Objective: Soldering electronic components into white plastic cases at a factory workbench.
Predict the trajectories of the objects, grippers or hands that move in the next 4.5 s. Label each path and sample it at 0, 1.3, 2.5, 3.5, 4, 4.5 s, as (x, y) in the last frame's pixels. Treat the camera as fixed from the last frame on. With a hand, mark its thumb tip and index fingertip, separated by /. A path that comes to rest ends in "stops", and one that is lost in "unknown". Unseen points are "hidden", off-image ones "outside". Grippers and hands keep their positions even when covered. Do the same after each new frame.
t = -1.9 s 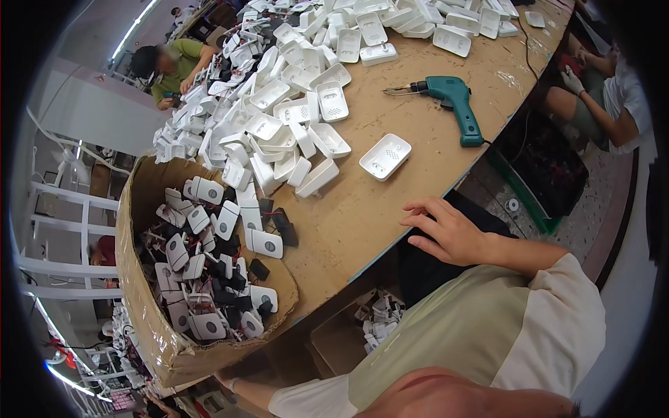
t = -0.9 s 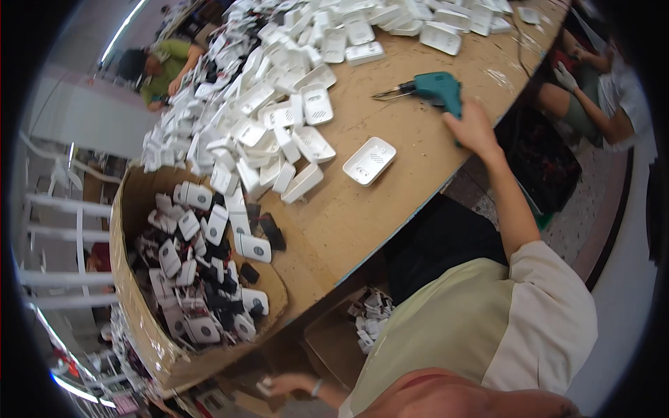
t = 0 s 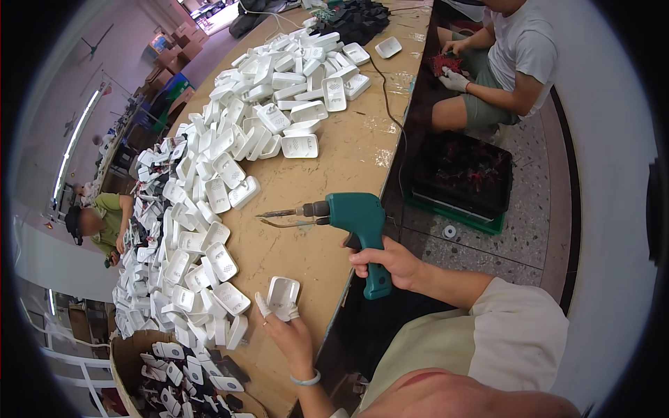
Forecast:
teal soldering gun: (359, 215) (359, 182) (359, 207) (362, 275) (358, 277) (348, 283)
white cover with wired circuit board: (227, 384) (229, 382) (248, 372) (288, 347) stops
left hand: (287, 306)/(259, 295) (228, 380)/(212, 378) (245, 375)/(240, 368) (294, 323)/(282, 315) (296, 320)/(293, 322) (295, 320)/(285, 316)
right hand: (353, 258)/(342, 247) (361, 210)/(354, 208) (363, 239)/(348, 223) (371, 290)/(367, 282) (369, 290)/(361, 280) (362, 292)/(354, 284)

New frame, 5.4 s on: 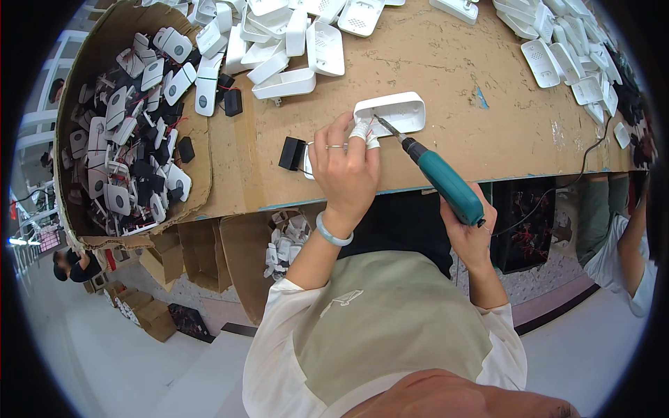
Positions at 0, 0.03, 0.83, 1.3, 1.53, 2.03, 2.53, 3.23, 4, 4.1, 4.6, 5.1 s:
teal soldering gun: (450, 186) (450, 186) (464, 192) (472, 193) (472, 192) (458, 183) (453, 179) (452, 180) (478, 191) (490, 197) (525, 190) (471, 161)
white plastic case: (390, 114) (390, 114) (390, 113) (389, 115) (389, 115) (390, 114) (389, 113) (389, 114) (388, 116) (390, 115) (319, 226) hidden
white cover with wired circuit board: (317, 161) (317, 161) (317, 162) (334, 161) (334, 160) (319, 163) (317, 162) (317, 162) (317, 162) (319, 161) (280, 220) hidden
left hand: (363, 142)/(360, 132) (363, 142)/(360, 132) (364, 141)/(359, 127) (354, 148)/(360, 130) (360, 136)/(358, 121) (364, 131)/(362, 119) (366, 131)/(361, 120) (371, 131)/(362, 126) (369, 131)/(362, 123) (368, 132)/(363, 121) (300, 231)/(298, 221) (269, 247)/(269, 244)
right hand: (442, 204)/(450, 187) (442, 204)/(450, 186) (450, 206)/(455, 194) (452, 206)/(458, 196) (453, 204)/(459, 194) (444, 197)/(451, 182) (443, 194)/(451, 180) (445, 196)/(453, 181) (455, 206)/(461, 197) (463, 208)/(471, 195) (490, 200)/(509, 179) (457, 184)/(464, 170)

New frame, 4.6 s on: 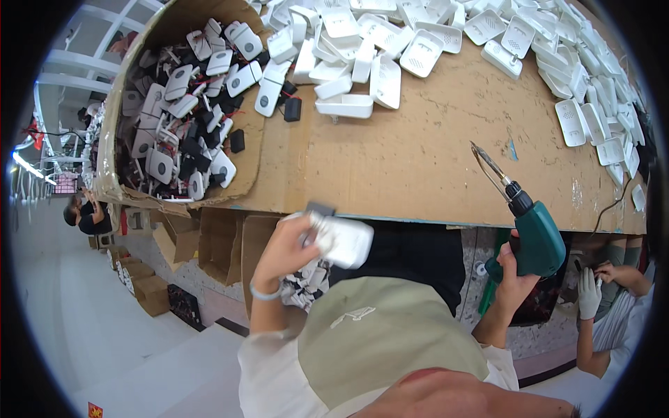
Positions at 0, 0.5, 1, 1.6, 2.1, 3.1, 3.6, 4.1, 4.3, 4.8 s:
teal soldering gun: (538, 240) (495, 207) (593, 300) (600, 300) (598, 275) (580, 231) (574, 239) (572, 249) (566, 242) (565, 226)
heap of white plastic cases: (580, 68) (580, 68) (580, 68) (573, 76) (446, 28) (390, 48) stops
white cover with wired circuit board: (268, 98) (268, 98) (268, 98) (268, 98) (268, 98) (264, 94) (283, 126) (278, 135) (278, 135) (283, 121)
white plastic case: hidden hidden hidden hidden hidden (412, 102) (412, 102) (434, 155) (431, 154) (429, 159)
left hand: (327, 244)/(328, 235) (285, 258)/(285, 255) (385, 235)/(402, 215) (590, 134)/(594, 131) (481, 54)/(481, 47) (269, 104)/(258, 99) (285, 131)/(256, 108) (434, 186)/(431, 180) (429, 190)/(421, 181) (283, 106)/(262, 110)
right hand: (505, 245)/(525, 229) (479, 226)/(487, 215) (582, 269)/(589, 266) (590, 280)/(596, 277) (583, 257)/(587, 251) (544, 226)/(551, 207) (536, 235)/(546, 215) (537, 247)/(546, 230) (532, 241)/(540, 223) (531, 229)/(538, 210)

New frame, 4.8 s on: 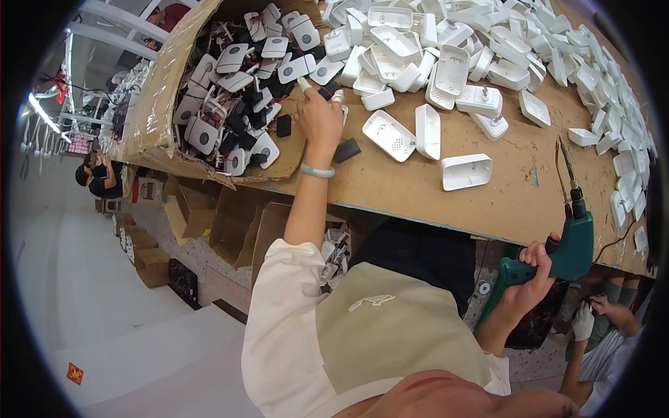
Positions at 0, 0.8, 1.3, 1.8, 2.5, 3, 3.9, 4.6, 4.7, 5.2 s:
teal soldering gun: (572, 250) (543, 263) (517, 256) (509, 243) (505, 238) (503, 238) (526, 269) (508, 243) (509, 242) (503, 237)
white cover with wired circuit board: (332, 113) (376, 184) (415, 194) stops
left hand: (336, 99)/(314, 98) (388, 174)/(390, 161) (465, 193)/(462, 183) (461, 183)/(454, 180) (462, 183)/(455, 179) (462, 183)/(455, 178) (458, 190)/(458, 182) (462, 180)/(456, 174) stops
right hand: (543, 248)/(551, 232) (512, 263)/(531, 249) (499, 261)/(506, 256) (496, 252)/(504, 244) (496, 249)/(503, 242) (495, 252)/(504, 244) (504, 273)/(513, 264) (496, 251)/(504, 243) stops

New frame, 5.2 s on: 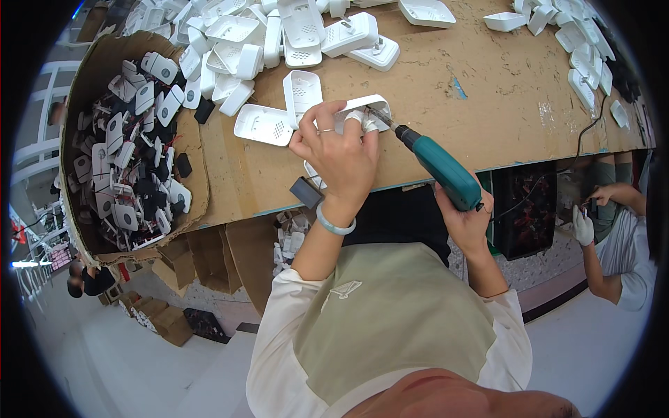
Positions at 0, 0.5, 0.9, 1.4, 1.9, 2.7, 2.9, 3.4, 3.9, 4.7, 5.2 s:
teal soldering gun: (446, 171) (445, 171) (451, 174) (487, 190) (504, 191) (494, 173) (509, 156) (525, 162) (516, 162) (522, 189) (521, 175)
white cover with wired circuit board: (318, 173) (318, 173) (318, 173) (319, 173) (350, 181) hidden hidden hidden hidden hidden hidden
white plastic case: (359, 116) (359, 116) (360, 117) (360, 115) (361, 142) hidden hidden hidden hidden hidden hidden
white plastic case: (303, 96) (303, 96) (303, 96) (303, 96) (303, 96) (303, 96) (303, 96) (303, 96) (303, 96) (349, 109) (360, 129)
white cover with wired circuit board: hidden hidden hidden hidden hidden hidden hidden hidden (179, 129) (211, 143) (211, 138)
white cover with wired circuit board: hidden hidden hidden hidden hidden hidden hidden hidden (166, 149) (214, 149) (214, 149)
left hand: (367, 131)/(357, 128) (367, 129)/(357, 126) (368, 130)/(358, 127) (366, 131)/(356, 127) (358, 165)/(352, 152) (298, 248)/(292, 248) (254, 197)/(250, 197) (121, 126)/(108, 138) (194, 118)/(176, 121) (339, 122)/(338, 104) (236, 153)/(220, 143)
right hand: (439, 188)/(446, 174) (438, 191)/(446, 175) (442, 191)/(449, 176) (460, 203)/(467, 191) (473, 199)/(490, 182) (467, 185)/(481, 166) (479, 169)/(492, 150) (498, 169)/(508, 155) (485, 169)/(499, 152) (481, 191)/(503, 175) (484, 181)/(503, 162)

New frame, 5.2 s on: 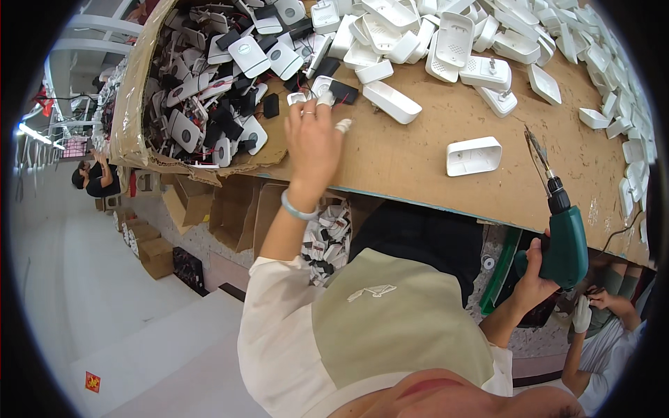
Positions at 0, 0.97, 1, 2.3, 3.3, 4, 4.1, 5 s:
teal soldering gun: (566, 247) (554, 253) (550, 253) (519, 245) (500, 230) (501, 230) (500, 230) (524, 251)
white cover with wired circuit board: (322, 94) (375, 156) (377, 159) (428, 187) (407, 189) stops
left hand: (340, 120)/(330, 103) (375, 155)/(380, 140) (381, 162)/(389, 147) (441, 188)/(446, 174) (445, 173)/(440, 165) stops
right hand: (537, 240)/(556, 232) (524, 248)/(543, 240) (520, 248)/(539, 239) (500, 249)/(509, 239) (491, 243)/(502, 229) (492, 243)/(501, 230) (492, 243)/(501, 231) (505, 254)/(513, 247)

